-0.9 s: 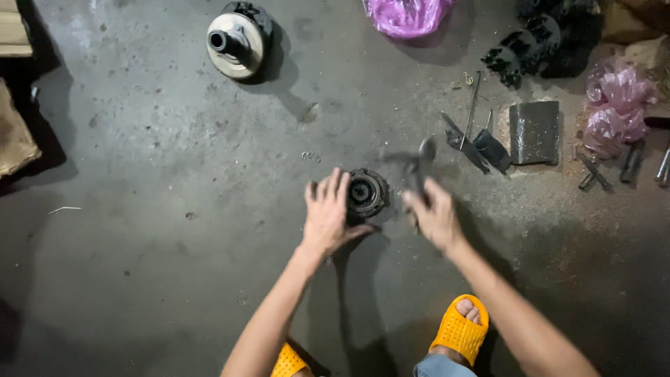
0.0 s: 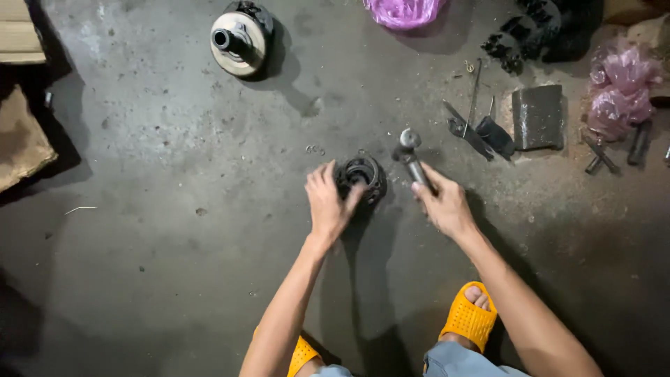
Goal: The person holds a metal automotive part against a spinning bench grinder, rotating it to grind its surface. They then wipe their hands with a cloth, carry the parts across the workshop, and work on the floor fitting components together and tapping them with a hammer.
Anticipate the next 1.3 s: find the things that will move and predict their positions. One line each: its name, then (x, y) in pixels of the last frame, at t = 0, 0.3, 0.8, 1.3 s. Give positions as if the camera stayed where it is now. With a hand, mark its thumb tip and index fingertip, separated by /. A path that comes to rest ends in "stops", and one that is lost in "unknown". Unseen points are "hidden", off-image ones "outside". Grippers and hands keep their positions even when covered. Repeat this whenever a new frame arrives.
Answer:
metal hammer: (412, 161) (413, 163) (413, 164) (399, 171)
thin metal retaining ring with tabs: (358, 174) (355, 180) (311, 151) (312, 146)
left hand: (367, 193)/(337, 160) (347, 176)/(344, 171) (299, 151)/(297, 145) (369, 204)/(340, 158)
right hand: (416, 188)/(418, 166) (418, 188)/(419, 166) (416, 189)/(419, 169) (409, 202)/(407, 175)

